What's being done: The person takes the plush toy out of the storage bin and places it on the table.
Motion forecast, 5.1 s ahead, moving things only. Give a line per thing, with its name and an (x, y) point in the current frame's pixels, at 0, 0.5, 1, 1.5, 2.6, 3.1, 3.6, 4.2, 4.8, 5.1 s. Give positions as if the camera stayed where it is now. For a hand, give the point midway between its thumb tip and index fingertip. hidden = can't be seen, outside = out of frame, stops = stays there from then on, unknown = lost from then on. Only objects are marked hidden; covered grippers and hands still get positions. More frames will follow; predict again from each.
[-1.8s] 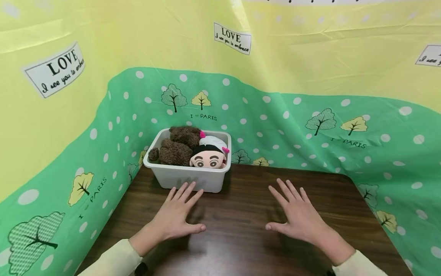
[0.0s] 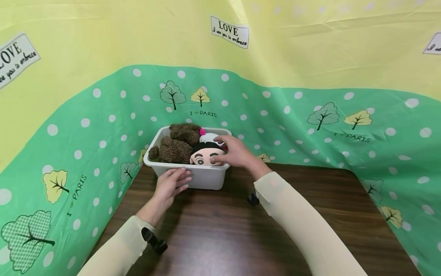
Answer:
black-haired boy plush doll: (207, 157) (207, 156) (208, 155) (211, 150) (256, 140) (252, 154) (255, 152) (252, 150) stops
right hand: (218, 150) (217, 150) (217, 147) (222, 137) (272, 128) (270, 143) (271, 142) (271, 139) (241, 134) (225, 139)

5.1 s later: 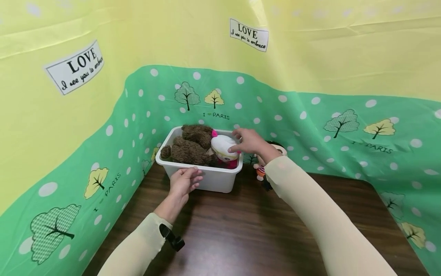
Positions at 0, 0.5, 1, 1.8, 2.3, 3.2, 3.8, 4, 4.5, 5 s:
pink and white panda plush with glasses: (225, 150) (224, 149) (224, 149) (226, 144) (228, 140) (260, 133) (305, 149) (315, 156) (316, 169) (313, 170)
right hand: (237, 142) (234, 145) (234, 143) (235, 134) (240, 129) (279, 117) (327, 133) (335, 141) (333, 155) (333, 155)

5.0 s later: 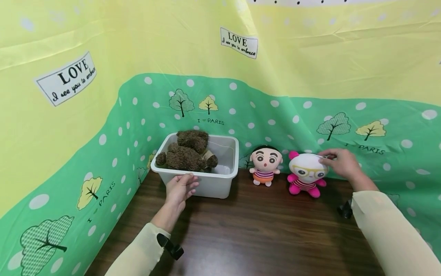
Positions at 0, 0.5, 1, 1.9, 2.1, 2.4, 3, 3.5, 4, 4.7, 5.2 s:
right hand: (326, 158) (327, 158) (326, 157) (315, 147) (298, 142) (266, 141) (216, 152) (197, 159) (195, 158) (195, 152) (192, 144)

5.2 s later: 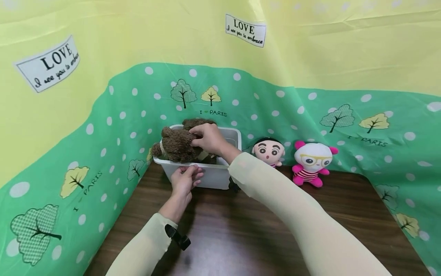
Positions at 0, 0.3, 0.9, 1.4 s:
brown teddy bear in beige hoodie: (181, 148) (183, 146) (189, 138) (202, 127)
right hand: (195, 137) (199, 132) (206, 114) (224, 98)

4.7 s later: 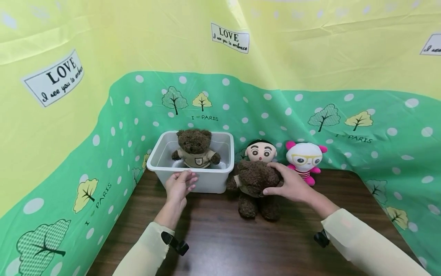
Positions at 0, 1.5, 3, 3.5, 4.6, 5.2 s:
right hand: (273, 177) (276, 160) (215, 132) (202, 133) (199, 144) (198, 141)

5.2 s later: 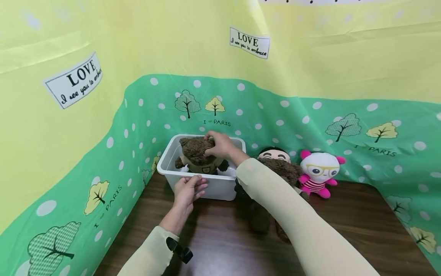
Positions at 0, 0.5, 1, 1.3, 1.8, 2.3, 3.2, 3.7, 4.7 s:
brown teddy bear in beige hoodie: (201, 156) (205, 155) (212, 152) (217, 148) (229, 136) (253, 130) (332, 162) (347, 195) (330, 212)
right hand: (210, 146) (219, 143) (227, 137) (234, 132) (254, 113) (284, 102) (372, 130) (383, 167) (360, 197)

